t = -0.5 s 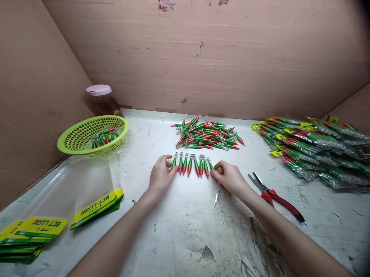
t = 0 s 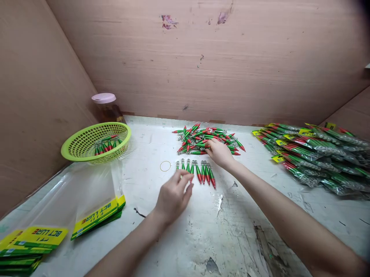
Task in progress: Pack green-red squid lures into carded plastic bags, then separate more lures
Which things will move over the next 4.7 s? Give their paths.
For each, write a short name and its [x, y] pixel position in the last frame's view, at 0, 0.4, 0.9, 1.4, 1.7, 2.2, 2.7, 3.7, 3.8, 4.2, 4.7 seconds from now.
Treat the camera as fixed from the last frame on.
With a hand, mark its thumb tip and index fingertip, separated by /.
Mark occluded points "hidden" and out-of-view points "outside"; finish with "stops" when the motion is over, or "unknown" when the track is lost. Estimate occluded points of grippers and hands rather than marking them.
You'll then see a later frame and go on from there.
green-red squid lure: hidden hidden [223, 202] [229, 202] [228, 201] [228, 201] [228, 199] [229, 197] [232, 199] [232, 206] [229, 215]
green-red squid lure: hidden hidden hidden hidden [189, 120] hidden hidden [214, 122] [222, 165] [219, 201] [223, 212]
left hand: [189, 184]/[193, 178] [191, 189]/[198, 187] [200, 136]/[200, 133] [198, 126]/[194, 126] [195, 122]/[191, 123] [186, 130]/[185, 129] [179, 124]/[180, 126] [209, 129]/[211, 138] [223, 163]/[222, 174] [225, 204]/[227, 202] [235, 218]/[229, 214]
right hand: [208, 150]/[207, 148] [212, 140]/[210, 137] [226, 211]/[230, 211] [233, 205]/[234, 206] [234, 205]/[235, 206] [233, 206]/[234, 207] [232, 204]/[234, 205] [235, 204]/[236, 204] [239, 204]/[237, 204] [238, 210]/[236, 210] [234, 219]/[233, 217]

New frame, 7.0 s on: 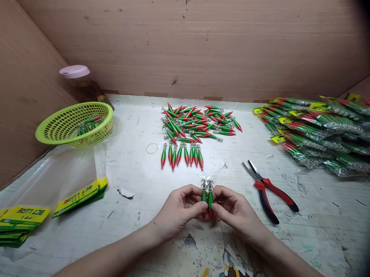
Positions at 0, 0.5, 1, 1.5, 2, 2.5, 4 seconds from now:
green-red squid lure: [210, 200] [225, 186] [205, 161] stops
green-red squid lure: [204, 198] [179, 171] [156, 160] stops
left hand: [211, 205]/[207, 201] [183, 176]/[181, 172] [157, 150]/[151, 149] [164, 138]/[171, 140] [159, 123]/[161, 127] [163, 129]/[163, 134] [158, 129]/[159, 130]
right hand: [211, 205]/[211, 205] [221, 187]/[223, 188] [205, 152]/[209, 155] [202, 137]/[203, 137] [200, 135]/[202, 135] [194, 138]/[192, 136] [160, 136]/[168, 140]

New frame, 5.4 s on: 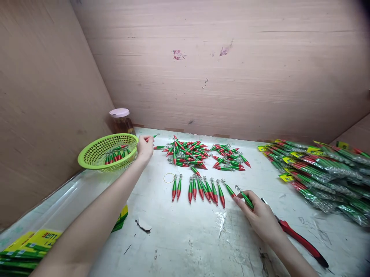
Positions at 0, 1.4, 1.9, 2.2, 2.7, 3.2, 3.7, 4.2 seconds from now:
green-red squid lure: [247, 200] [220, 222] [221, 223] [221, 223] [222, 224] [220, 223] [218, 223] [199, 237]
green-red squid lure: [151, 138] [216, 220] [216, 219] [216, 218] [215, 218] [214, 219] [211, 216] [184, 232]
left hand: [153, 137]/[153, 137] [221, 233]/[212, 219] [222, 233]/[216, 223] [221, 231]/[216, 223] [217, 224]/[219, 221] [217, 226]/[216, 220] [214, 223]/[211, 218] [175, 230]/[188, 233]
right hand: [236, 196]/[239, 200] [223, 224]/[218, 225] [222, 225]/[225, 227] [221, 224]/[224, 225] [223, 222]/[221, 222] [221, 222]/[220, 223] [221, 224]/[219, 224] [202, 247]/[193, 245]

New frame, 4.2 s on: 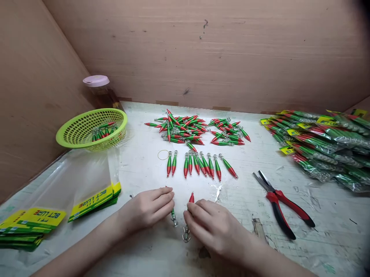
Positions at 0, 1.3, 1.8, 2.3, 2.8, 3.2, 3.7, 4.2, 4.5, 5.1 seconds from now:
green-red squid lure: [189, 215] [178, 191] stops
green-red squid lure: [172, 212] [171, 194] stops
green-red squid lure: hidden hidden hidden [215, 166] [200, 206] [199, 215] [203, 224] [202, 222] [200, 220] [200, 217]
green-red squid lure: hidden hidden hidden [221, 143] [222, 200] [208, 216] [210, 224] stops
left hand: [166, 206]/[180, 208] [221, 136]/[216, 133] [221, 131]/[219, 128] [216, 166]/[207, 155] [205, 197]/[202, 187] [205, 205]/[201, 192] [208, 211]/[207, 198] [208, 212]/[206, 200] [206, 210]/[205, 197] [203, 206]/[203, 194]
right hand: [194, 221]/[184, 219] [220, 143]/[221, 142] [227, 144]/[227, 144] [223, 144]/[223, 144] [225, 195]/[227, 190] [210, 212]/[210, 209] [211, 218]/[211, 214] [211, 217]/[214, 214] [213, 215]/[213, 213] [212, 218]/[211, 216]

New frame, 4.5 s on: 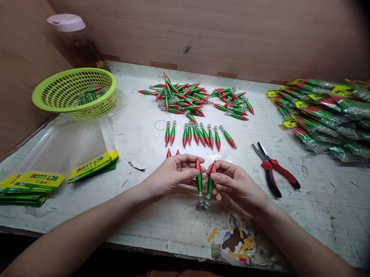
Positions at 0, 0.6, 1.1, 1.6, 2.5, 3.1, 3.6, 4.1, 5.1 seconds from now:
green-red squid lure: [199, 180] [199, 178] [189, 167] [191, 164] hidden hidden [181, 156] stops
green-red squid lure: [210, 182] [211, 182] [209, 180] [220, 170] [187, 169] [187, 161] [187, 154] stops
left hand: [205, 171]/[204, 162] [203, 168]/[202, 159] [190, 174]/[190, 182] [192, 169]/[196, 172] [180, 158]/[193, 154] [187, 169]/[205, 165] [203, 183]/[218, 185] [196, 180]/[207, 182] [192, 161]/[200, 159]
right hand: [212, 176]/[211, 175] [211, 178]/[209, 177] [207, 177]/[208, 179] [221, 165]/[220, 165] [186, 158]/[188, 159] [240, 116]/[239, 116] [239, 116]/[240, 116] [232, 114]/[236, 115] [210, 161]/[216, 160]

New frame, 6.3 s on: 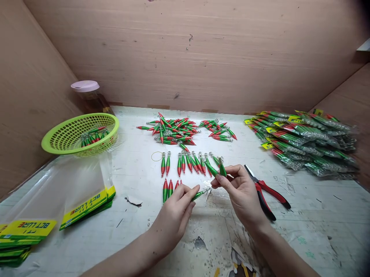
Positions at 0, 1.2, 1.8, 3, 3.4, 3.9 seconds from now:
green-red squid lure: [197, 196] [205, 208] [199, 194] stops
green-red squid lure: [212, 170] [218, 165] [203, 179] [190, 177] [188, 180] [209, 185]
green-red squid lure: [223, 171] [228, 167] [213, 179] [221, 174] [225, 171] [223, 184]
left hand: [192, 202]/[203, 185] [201, 203]/[203, 206] [198, 180]/[196, 172] [190, 181]/[191, 185] [191, 180]/[190, 179] [213, 177]/[203, 185]
right hand: [219, 176]/[225, 173] [225, 173]/[230, 170] [213, 183]/[217, 182] [228, 169]/[225, 170] [229, 167]/[228, 169] [219, 175]/[213, 171]

